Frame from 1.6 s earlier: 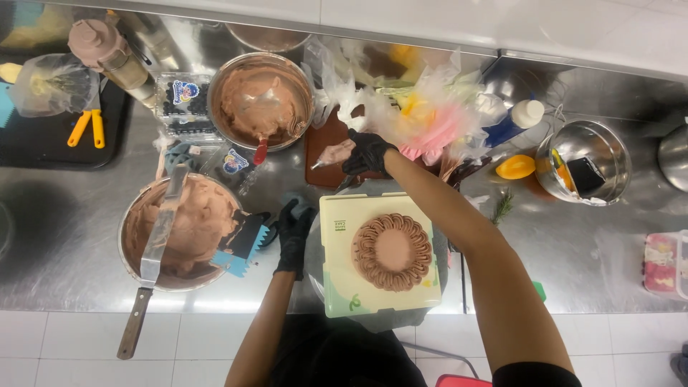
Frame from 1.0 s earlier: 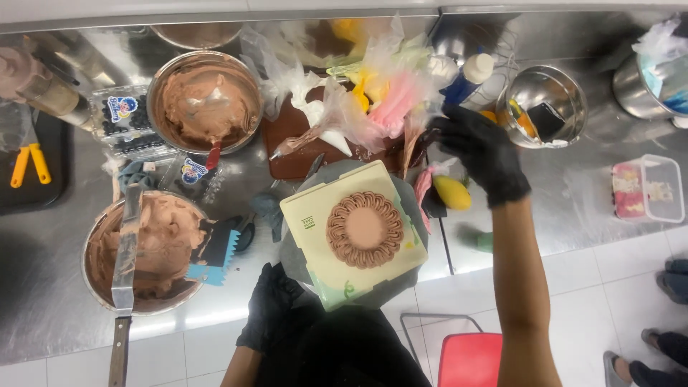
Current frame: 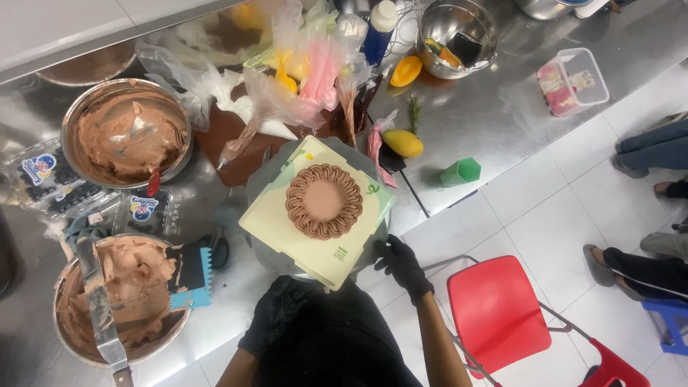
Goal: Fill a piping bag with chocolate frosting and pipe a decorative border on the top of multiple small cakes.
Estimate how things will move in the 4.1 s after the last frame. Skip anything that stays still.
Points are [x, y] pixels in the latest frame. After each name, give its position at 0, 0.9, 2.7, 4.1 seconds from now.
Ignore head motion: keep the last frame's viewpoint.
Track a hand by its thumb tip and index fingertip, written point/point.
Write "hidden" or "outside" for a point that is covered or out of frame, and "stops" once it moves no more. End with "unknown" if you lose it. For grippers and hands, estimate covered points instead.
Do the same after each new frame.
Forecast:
long offset spatula with wooden handle: [105, 328] [105, 328] [98, 296] outside
gray-blue cloth: [229, 214] [229, 214] [251, 297] outside
left hand: [284, 279]/[303, 278] [260, 248]/[242, 242] [119, 351]/[138, 350] outside
right hand: [380, 248]/[375, 243] [379, 267]/[369, 269] [281, 312]/[273, 299] outside/[546, 386]

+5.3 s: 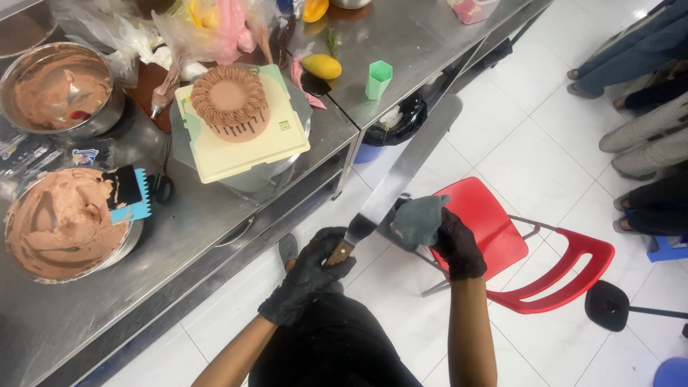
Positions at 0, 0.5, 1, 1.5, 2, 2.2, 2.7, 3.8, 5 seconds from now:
long offset spatula with wooden handle: [389, 188] [450, 219] [403, 224] [442, 266] [381, 269] [390, 276] [346, 256] [304, 153] [298, 158]
gray-blue cloth: [418, 219] [404, 277] [383, 254] [358, 227] [365, 226] [380, 249] [330, 235] [276, 125] [259, 145]
left hand: [352, 264]/[349, 244] [377, 276]/[386, 226] [378, 272]/[372, 252] [363, 219]/[370, 216] [409, 304]/[408, 296] [380, 240]/[376, 210] [314, 198]/[327, 204] [209, 176]/[214, 180] [268, 172]/[277, 178]
right hand: [440, 214]/[431, 210] [413, 240]/[407, 229] [418, 234]/[406, 216] [447, 263]/[434, 260] [396, 284]/[385, 279] [398, 295]/[386, 283] [330, 243]/[342, 205] [283, 151]/[278, 118] [275, 173]/[263, 137]

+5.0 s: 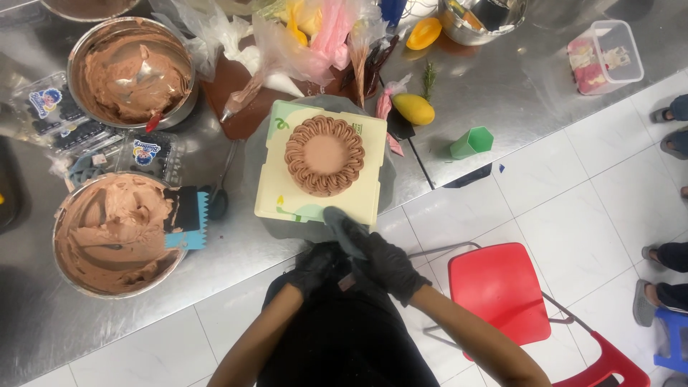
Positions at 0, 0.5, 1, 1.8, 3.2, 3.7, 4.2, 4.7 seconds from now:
long offset spatula with wooden handle: [385, 263] [421, 243] [424, 240] [415, 262] [419, 260] [405, 269] [429, 242] [421, 260]
gray-blue cloth: [346, 231] [383, 192] [384, 189] [371, 211] [375, 206] [354, 220] [383, 197] [373, 207]
left hand: [339, 244]/[346, 251] [282, 223]/[279, 215] [285, 220]/[279, 205] [316, 234]/[308, 221] [330, 241]/[333, 247] [352, 241]/[358, 240] [298, 237]/[302, 230] [327, 241]/[330, 233]
right hand: [355, 268]/[353, 226] [388, 221]/[387, 187] [390, 213]/[386, 180] [381, 242]/[374, 208] [386, 233]/[378, 203] [368, 255]/[361, 213] [395, 225]/[391, 196] [387, 234]/[377, 204]

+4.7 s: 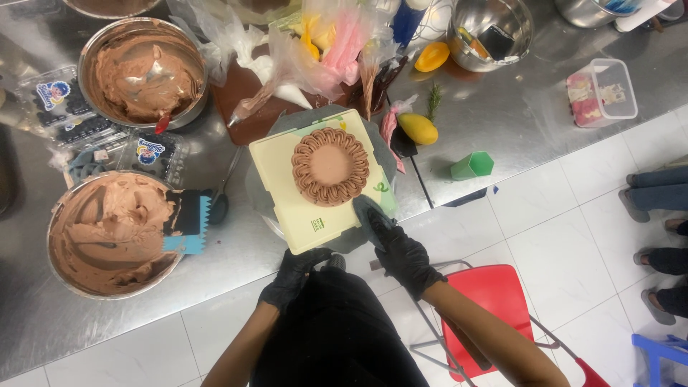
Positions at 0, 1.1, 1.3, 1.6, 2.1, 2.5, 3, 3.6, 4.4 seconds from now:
small chocolate cake on square board: [329, 169] [326, 170] [326, 169] [325, 169] [328, 170] [328, 170] [324, 155] [341, 179] [519, 193]
long offset spatula with wooden handle: [414, 274] [421, 268] [419, 264] [416, 271] [388, 290] [432, 288] [421, 195] [427, 188] [427, 188]
gray-blue cloth: [370, 218] [375, 217] [374, 211] [371, 216] [347, 273] [408, 267] [412, 176] stops
left hand: [321, 250]/[324, 242] [306, 253]/[312, 244] [311, 248]/[313, 243] [319, 249]/[319, 250] [321, 253]/[324, 250] [275, 245]/[282, 237] [282, 221]/[286, 212] [288, 244]/[295, 226] [415, 234]/[421, 214]
right hand: [381, 246]/[373, 216] [384, 243]/[381, 210] [384, 238]/[377, 203] [381, 242]/[373, 212] [358, 274]/[348, 257] [412, 260]/[416, 240] [399, 175]/[427, 164] [421, 223]/[416, 208] [560, 280]/[549, 257]

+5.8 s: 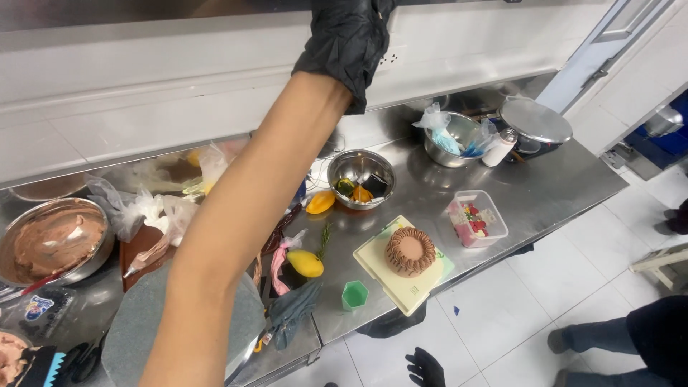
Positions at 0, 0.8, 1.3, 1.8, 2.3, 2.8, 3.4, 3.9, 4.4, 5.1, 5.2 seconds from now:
small chocolate cake on square board: hidden [360, 355] [171, 322] [192, 311] [184, 316] [189, 316] [203, 313] [213, 310] [203, 310] stops
long offset spatula with wooden handle: [281, 321] [281, 321] [281, 321] [274, 362] outside outside outside outside outside outside outside
gray-blue cloth: [292, 310] [292, 310] [292, 310] [308, 292] [315, 320] [215, 342] [211, 352] [190, 370] [219, 356] stops
round gray cake turntable: [185, 331] [185, 331] [185, 331] [185, 331] [185, 331] [177, 328] [184, 323] [198, 322] [183, 319] stops
left hand: outside [227, 378]/[260, 361] outside/[123, 384] outside outside/[140, 384] outside/[142, 380] outside outside outside outside/[181, 386] outside
right hand: [421, 353]/[415, 348] outside [294, 324]/[300, 329] [305, 294]/[336, 288] [328, 340]/[327, 333] [249, 372]/[242, 329] [248, 385]/[235, 345] outside/[219, 361] outside/[246, 348] stops

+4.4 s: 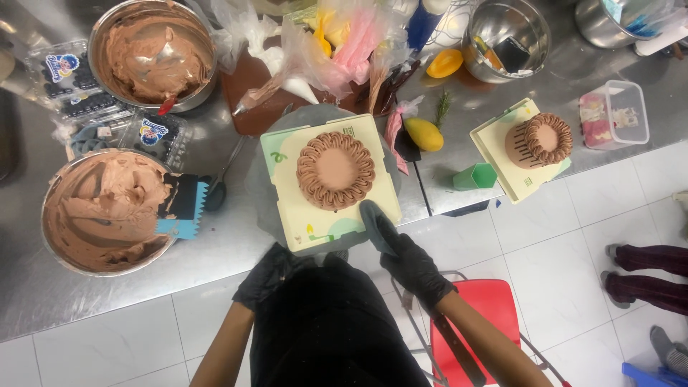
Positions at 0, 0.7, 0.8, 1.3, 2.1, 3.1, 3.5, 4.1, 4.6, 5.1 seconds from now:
long offset spatula with wooden handle: [419, 292] [414, 291] [413, 293] [399, 311] [400, 312] [420, 285] [418, 283] [411, 294] [391, 311] [417, 285]
gray-blue cloth: [376, 224] [372, 220] [370, 221] [359, 240] [365, 237] [380, 213] [377, 212] [369, 224] [336, 245] [377, 213]
left hand: [294, 255]/[306, 245] [313, 249]/[315, 238] [316, 249]/[318, 240] [334, 253]/[338, 250] [317, 239]/[314, 247] [307, 240]/[307, 228] [307, 239]/[307, 232] [314, 242]/[314, 231] [327, 250]/[336, 253] [295, 243]/[291, 253]
right hand: [385, 259]/[382, 219] [382, 253]/[378, 218] [380, 255]/[378, 221] [369, 272]/[365, 235] [369, 266]/[374, 228] [384, 247]/[384, 206] [382, 245]/[384, 215] [377, 257]/[371, 219] [348, 272]/[341, 231] [382, 248]/[377, 208]

